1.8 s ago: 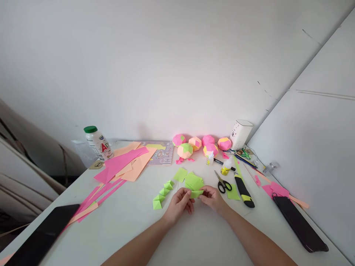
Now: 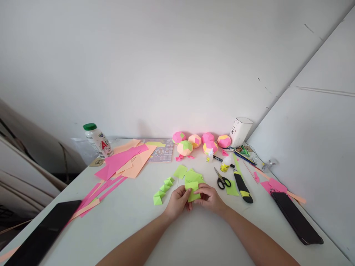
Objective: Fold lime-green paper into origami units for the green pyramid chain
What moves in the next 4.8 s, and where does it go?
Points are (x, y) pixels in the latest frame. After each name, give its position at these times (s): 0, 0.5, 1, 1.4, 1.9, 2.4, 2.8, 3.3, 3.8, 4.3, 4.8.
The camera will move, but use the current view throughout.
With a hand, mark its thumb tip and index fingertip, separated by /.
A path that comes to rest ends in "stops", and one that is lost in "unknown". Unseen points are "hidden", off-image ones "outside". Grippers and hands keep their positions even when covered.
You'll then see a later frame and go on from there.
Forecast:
left hand: (193, 188)/(191, 194) (194, 190)/(193, 197) (196, 195)/(196, 200) (196, 196)/(196, 201) (197, 195)/(196, 200) (194, 193)/(195, 194) (196, 195)/(196, 197) (198, 197)/(195, 203) stops
right hand: (195, 202)/(194, 196) (197, 195)/(196, 196) (197, 194)/(199, 197) (197, 194)/(199, 197) (197, 194)/(200, 196) (198, 192)/(199, 196) (198, 192)/(202, 198) (198, 194)/(202, 200) (199, 200)/(201, 201) (200, 195)/(201, 195) (199, 196)/(201, 200)

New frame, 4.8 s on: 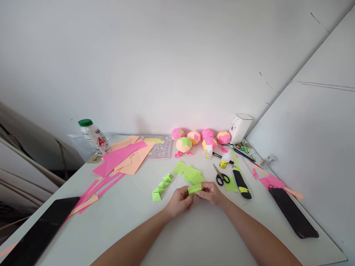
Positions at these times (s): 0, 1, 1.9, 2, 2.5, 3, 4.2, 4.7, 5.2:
left hand: (196, 194)/(192, 198) (195, 191)/(191, 195) (195, 194)/(192, 190) (194, 193)/(193, 188) (190, 183)/(187, 187) (189, 182)/(188, 189) (196, 191)/(195, 192) stops
right hand: (197, 193)/(200, 196) (198, 188)/(197, 191) (195, 193)/(199, 196) (197, 191)/(200, 197) (195, 194)/(199, 192) (196, 195)/(194, 188) (197, 188)/(198, 188) stops

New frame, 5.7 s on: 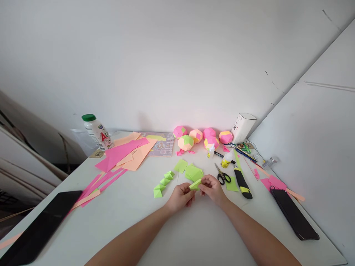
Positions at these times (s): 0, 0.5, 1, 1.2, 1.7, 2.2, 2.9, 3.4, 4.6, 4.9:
left hand: (197, 189)/(194, 193) (196, 191)/(194, 193) (194, 198)/(195, 195) (194, 198)/(195, 196) (193, 195)/(191, 194) (195, 197)/(195, 197) (195, 196)/(193, 196) (195, 187)/(187, 187) (193, 185)/(191, 182) (196, 189)/(194, 191)
right hand: (199, 185)/(201, 182) (197, 189)/(198, 188) (198, 193)/(199, 193) (199, 195)/(199, 194) (203, 186)/(204, 188) (199, 195)/(199, 194) (200, 188)/(201, 189) (199, 190)/(202, 191) (199, 186)/(198, 186) (199, 187)/(200, 189)

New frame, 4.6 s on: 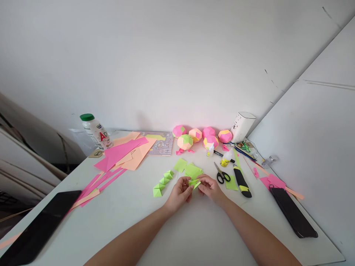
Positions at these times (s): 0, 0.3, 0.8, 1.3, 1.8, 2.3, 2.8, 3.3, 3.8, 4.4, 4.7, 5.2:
lime-green paper square: (195, 183) (196, 186) (196, 189) stops
left hand: (193, 185)/(191, 181) (195, 188)/(194, 190) (196, 189)/(191, 192) (195, 189)/(190, 188) (195, 187)/(194, 186) (195, 189)/(198, 186) (195, 191)/(199, 184) (195, 188)/(197, 186) (195, 189)/(196, 190) (194, 189)/(198, 187) stops
right hand: (199, 185)/(197, 185) (198, 186)/(200, 188) (197, 189)/(202, 191) (197, 189)/(202, 191) (197, 189)/(202, 193) (197, 189)/(203, 193) (197, 190)/(200, 193) (197, 188)/(199, 190) (197, 188)/(196, 184) (196, 189)/(198, 189) stops

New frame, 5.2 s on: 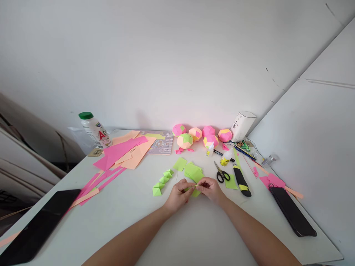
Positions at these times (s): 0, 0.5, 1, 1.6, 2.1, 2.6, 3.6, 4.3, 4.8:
left hand: (194, 187)/(198, 186) (194, 187)/(195, 187) (196, 187)/(195, 186) (195, 186)/(193, 185) (195, 186)/(193, 188) (193, 184)/(191, 187) (187, 180)/(186, 184) (194, 188)/(191, 190) (196, 188)/(193, 191)

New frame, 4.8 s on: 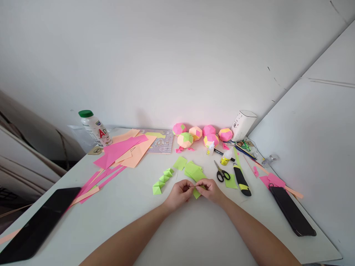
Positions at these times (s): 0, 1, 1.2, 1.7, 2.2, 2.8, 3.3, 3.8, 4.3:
lime-green paper square: (196, 191) (195, 191) (196, 190) (196, 189) (196, 186) stops
left hand: (196, 187)/(193, 190) (194, 188)/(192, 189) (193, 186)/(191, 188) (192, 182)/(190, 185) (188, 177)/(187, 181) (189, 179)/(186, 179) (191, 181)/(189, 180) (194, 186)/(193, 179) (194, 186)/(196, 183)
right hand: (197, 188)/(195, 190) (199, 187)/(199, 189) (199, 185)/(200, 188) (198, 183)/(198, 186) (200, 181)/(199, 182) (198, 184)/(196, 182) (196, 187)/(194, 177) (197, 186)/(200, 187) (198, 185)/(200, 182)

